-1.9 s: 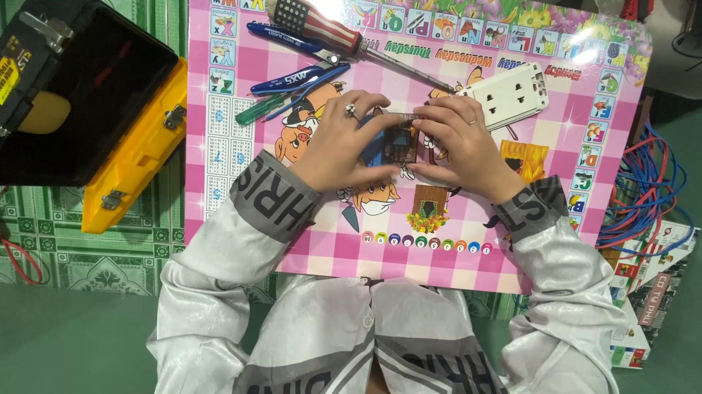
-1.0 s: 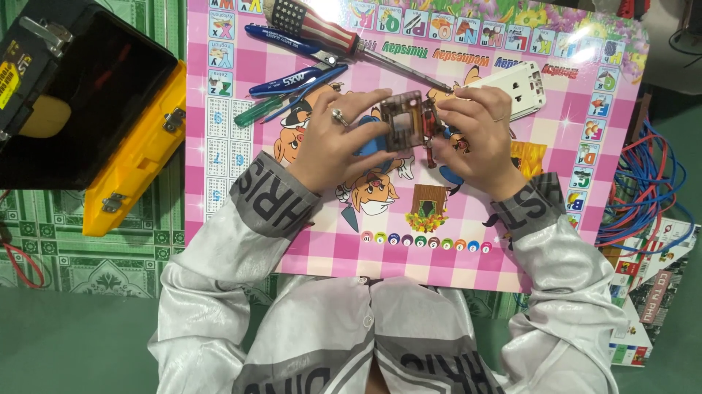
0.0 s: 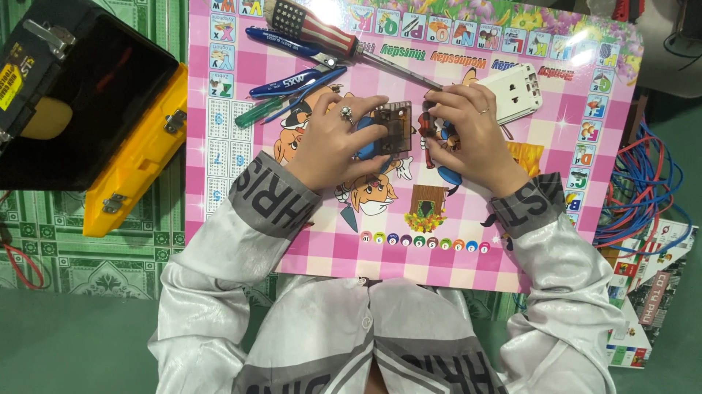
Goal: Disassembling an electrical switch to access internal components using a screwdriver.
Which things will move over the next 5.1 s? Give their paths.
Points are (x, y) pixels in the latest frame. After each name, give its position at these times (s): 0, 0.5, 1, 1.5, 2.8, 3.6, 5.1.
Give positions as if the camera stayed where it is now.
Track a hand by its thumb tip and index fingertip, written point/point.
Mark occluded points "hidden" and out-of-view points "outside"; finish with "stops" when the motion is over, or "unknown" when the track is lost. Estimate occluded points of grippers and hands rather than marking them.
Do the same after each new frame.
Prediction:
translucent brown switch housing: (392, 128) (399, 128) (403, 132) (400, 134) (402, 129) (400, 145) (394, 163)
left hand: (388, 154)/(387, 132) (389, 147)/(388, 134) (391, 150)/(393, 138) (392, 152)/(392, 139) (386, 147)/(390, 138) (401, 173)/(398, 132) (401, 181)/(394, 138)
right hand: (427, 134)/(429, 108) (413, 151)/(430, 134) (408, 153)/(417, 135) (405, 153)/(413, 146) (411, 154)/(410, 130) (401, 171)/(410, 128) (406, 174)/(400, 156)

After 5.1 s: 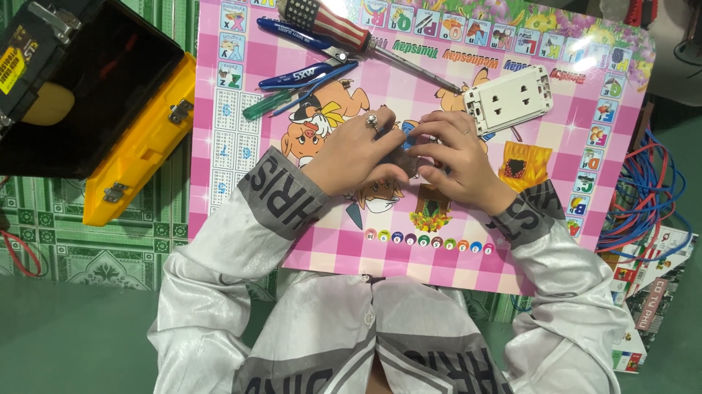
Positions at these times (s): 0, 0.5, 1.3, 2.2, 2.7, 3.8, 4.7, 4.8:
translucent brown switch housing: (403, 161) (409, 139) (406, 145) (407, 146) (413, 146) (416, 140) (421, 145) (421, 144)
left hand: (409, 179)/(403, 135) (401, 147)/(400, 123) (397, 147)/(393, 134) (398, 148)/(398, 136) (398, 149)/(403, 140) (396, 145)/(404, 134) stops
right hand: (415, 172)/(408, 154) (422, 148)/(426, 143) (409, 159)/(425, 145) (414, 162)/(426, 146) (430, 149)/(431, 151) (452, 132)/(429, 130) (443, 146)/(436, 131) (451, 143)/(437, 133)

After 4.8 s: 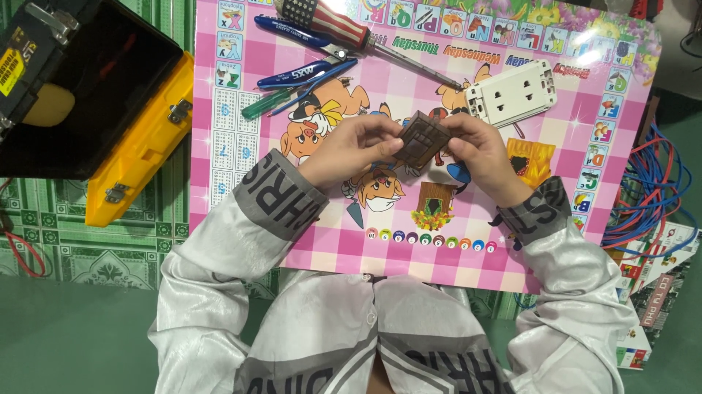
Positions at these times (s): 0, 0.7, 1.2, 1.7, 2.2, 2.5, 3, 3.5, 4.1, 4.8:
translucent brown switch housing: (421, 141) (418, 143) (417, 143) (418, 140) (417, 141) (417, 134) (411, 113) (421, 136) (418, 168) (425, 160)
left hand: (400, 143)/(407, 135) (398, 142)/(409, 139) (398, 142)/(410, 143) (395, 138)/(413, 145) (397, 140)/(415, 141) (394, 138)/(409, 134) (389, 124)/(394, 112) (401, 148)/(398, 110) (402, 164)/(402, 131) (402, 159)/(402, 133)
right hand: (451, 141)/(437, 130) (429, 164)/(426, 138) (426, 170)/(432, 162) (431, 166)/(433, 160) (430, 163)/(432, 160) (435, 157)/(436, 152) (439, 136)/(435, 132) (449, 142)/(457, 115) (429, 161)/(428, 122) (431, 149)/(436, 111)

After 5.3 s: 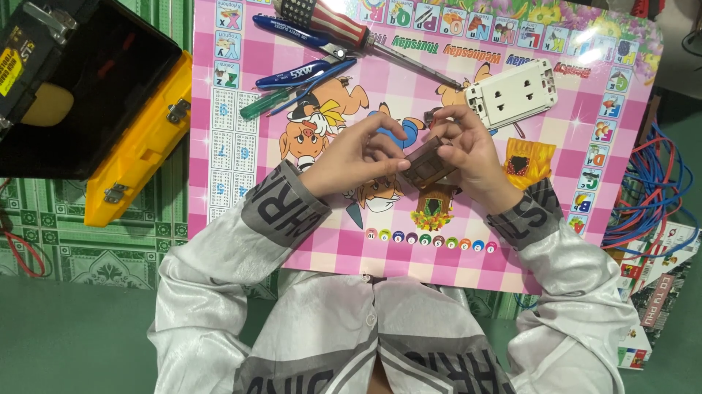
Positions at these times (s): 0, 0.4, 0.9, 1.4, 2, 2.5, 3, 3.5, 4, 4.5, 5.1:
translucent brown switch housing: (429, 164) (439, 198) (441, 198) (444, 197) (426, 148) (428, 153) (422, 154) (420, 156) (423, 152) (407, 171) (410, 177)
left hand: (401, 164)/(403, 138) (403, 207)/(396, 181) (405, 212)/(395, 186) (404, 207)/(395, 185) (402, 166)/(384, 158) (399, 162)/(386, 154) (359, 105)/(345, 100) (327, 82)/(318, 73) (394, 175)/(399, 147) (395, 159)/(430, 149) (392, 157)/(430, 146)
right hand: (436, 148)/(438, 113) (478, 192)/(453, 142) (487, 187)/(450, 145) (492, 192)/(457, 146) (418, 152)/(426, 123) (416, 159)/(423, 125) (412, 164)/(418, 129) (410, 167)/(417, 134) (423, 158)/(423, 133) (403, 182)/(392, 184) (398, 196)/(407, 175)

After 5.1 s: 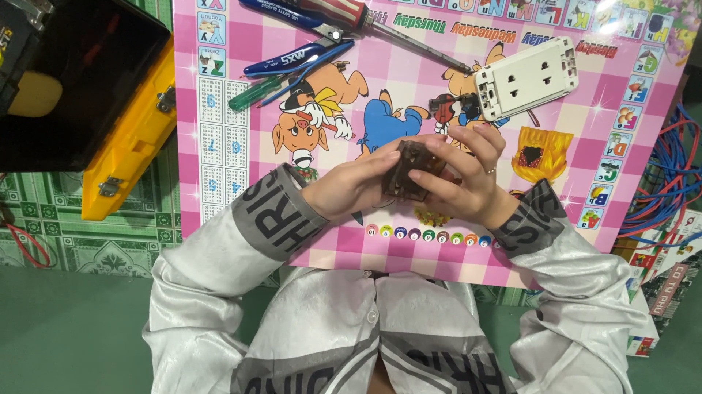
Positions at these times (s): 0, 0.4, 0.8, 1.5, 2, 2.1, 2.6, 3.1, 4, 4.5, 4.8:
translucent brown switch housing: (412, 171) (408, 159) (397, 157) (396, 158) (396, 156) (396, 157) (397, 156) (398, 154) (406, 156) (407, 150) (405, 150)
left hand: (393, 151)/(434, 138) (394, 146)/(427, 124) (404, 149)/(405, 119) (409, 155)/(405, 123) (406, 150)/(403, 122) (404, 148)/(403, 122) (403, 146)/(407, 124) (404, 144)/(401, 122) (401, 150)/(417, 131) (411, 167)/(419, 128) (414, 176)/(415, 135)
right hand: (400, 191)/(410, 169) (404, 195)/(400, 170) (395, 175)/(402, 164) (400, 173)/(406, 165) (401, 172)/(405, 164) (400, 172)/(404, 164) (399, 176)/(402, 161) (406, 178)/(408, 158) (397, 184)/(402, 170) (414, 157)/(419, 151) (413, 155)/(418, 152)

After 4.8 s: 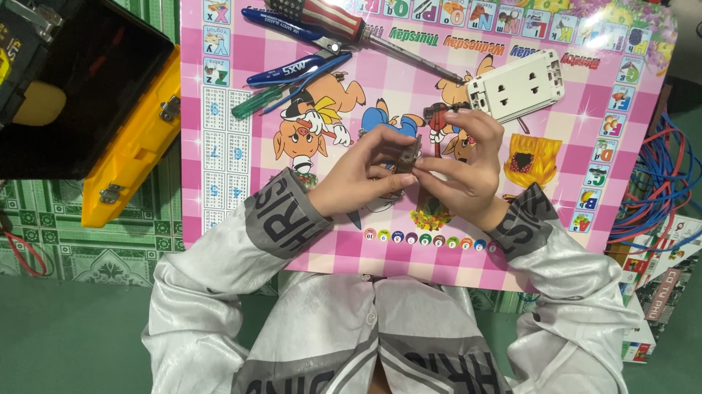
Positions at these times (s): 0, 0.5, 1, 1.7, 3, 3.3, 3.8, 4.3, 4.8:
translucent brown switch housing: (401, 156) (402, 151) (400, 154) (396, 150) (393, 148) (393, 150) (401, 136) (399, 132) (403, 142)
brass contact strip: hidden (419, 150) (419, 141) (476, 120) (452, 166) (447, 163) (415, 142) (400, 147) (418, 153)
left hand: (411, 181)/(411, 143) (406, 159)/(407, 129) (390, 139)/(410, 131) (389, 134)/(409, 124) (386, 132)/(405, 120) (391, 137)/(406, 117) (409, 168)/(405, 108) (399, 153)/(402, 99) (392, 144)/(411, 109)
right hand: (410, 161)/(414, 158) (421, 150)/(426, 145) (418, 141)/(426, 140) (465, 124)/(463, 111) (439, 155)/(435, 150) (437, 152)/(432, 147) (422, 140)/(424, 131) (403, 163)/(408, 145) (419, 161)/(425, 151)

